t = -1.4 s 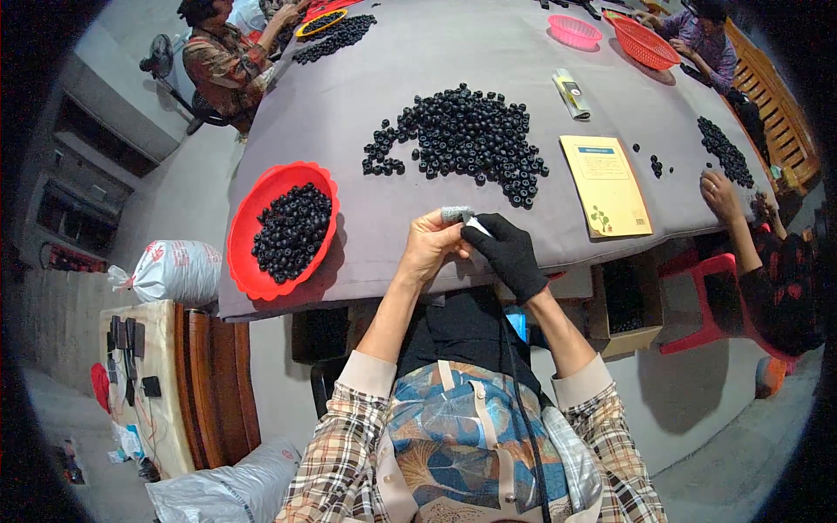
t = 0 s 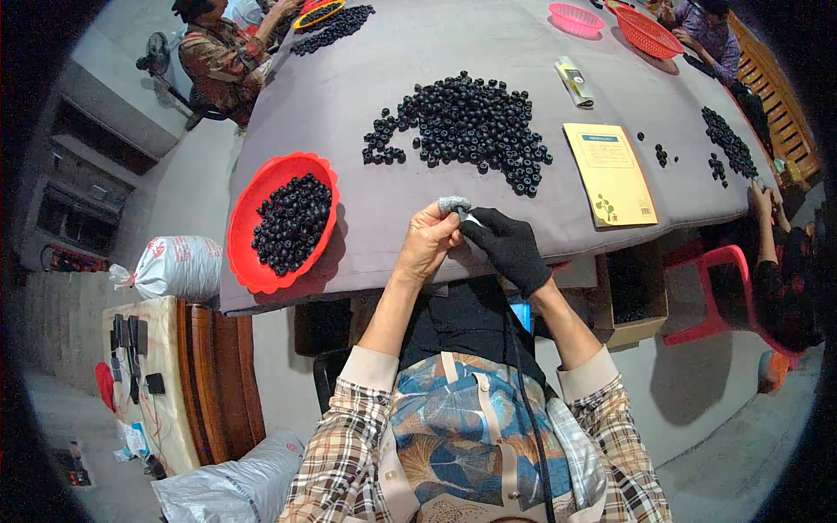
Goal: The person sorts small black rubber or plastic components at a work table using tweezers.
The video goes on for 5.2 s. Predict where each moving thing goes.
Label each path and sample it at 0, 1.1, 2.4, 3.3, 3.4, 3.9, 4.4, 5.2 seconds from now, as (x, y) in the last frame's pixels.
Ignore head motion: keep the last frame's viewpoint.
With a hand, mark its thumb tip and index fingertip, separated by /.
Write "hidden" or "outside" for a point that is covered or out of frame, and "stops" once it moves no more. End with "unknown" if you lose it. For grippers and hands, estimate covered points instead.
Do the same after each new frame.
small metal tool with white grip: (471, 220) (469, 216) (470, 218) (474, 209) (477, 209) (477, 204) (485, 201) (489, 195)
left hand: (458, 213)/(463, 204) (458, 212)/(465, 208) (455, 212)/(462, 206) (443, 216)/(447, 212) (407, 212)/(408, 203) (405, 180)/(405, 164) (488, 170)/(481, 160) (469, 187)/(470, 181)
right hand: (475, 235)/(465, 219) (472, 232)/(464, 216) (475, 234)/(463, 220) (477, 228)/(475, 217) (478, 228)/(475, 217) (488, 232)/(477, 211) (488, 214)/(482, 210) (491, 211)/(485, 204)

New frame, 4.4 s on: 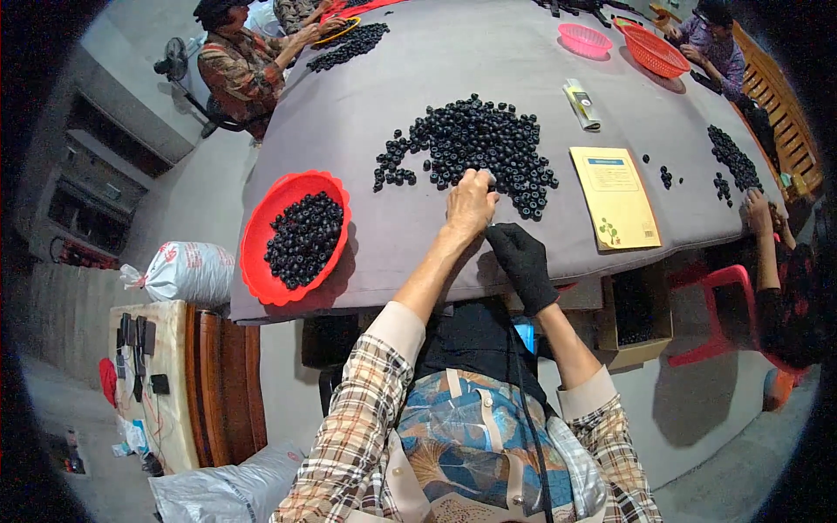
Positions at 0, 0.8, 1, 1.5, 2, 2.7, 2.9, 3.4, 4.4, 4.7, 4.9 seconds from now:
small metal tool with white grip: (490, 225) (494, 219) (495, 218) (484, 226) (483, 229) (481, 233) (476, 238) stops
small black rubber ring: hidden hidden (481, 221) (473, 229) (469, 226) (467, 233) stops
left hand: (494, 194)/(488, 184) (476, 210)/(477, 205) (477, 220)/(483, 222) (474, 230)/(478, 228) (462, 224)/(469, 222) (464, 237)/(470, 230) stops
right hand: (493, 238)/(487, 233) (495, 234)/(490, 228) (497, 242)/(490, 225) (487, 245)/(480, 233) (485, 251)/(477, 233) (482, 254)/(474, 237) (481, 259)/(471, 243) (479, 260)/(469, 244) (475, 252)/(471, 237) stops

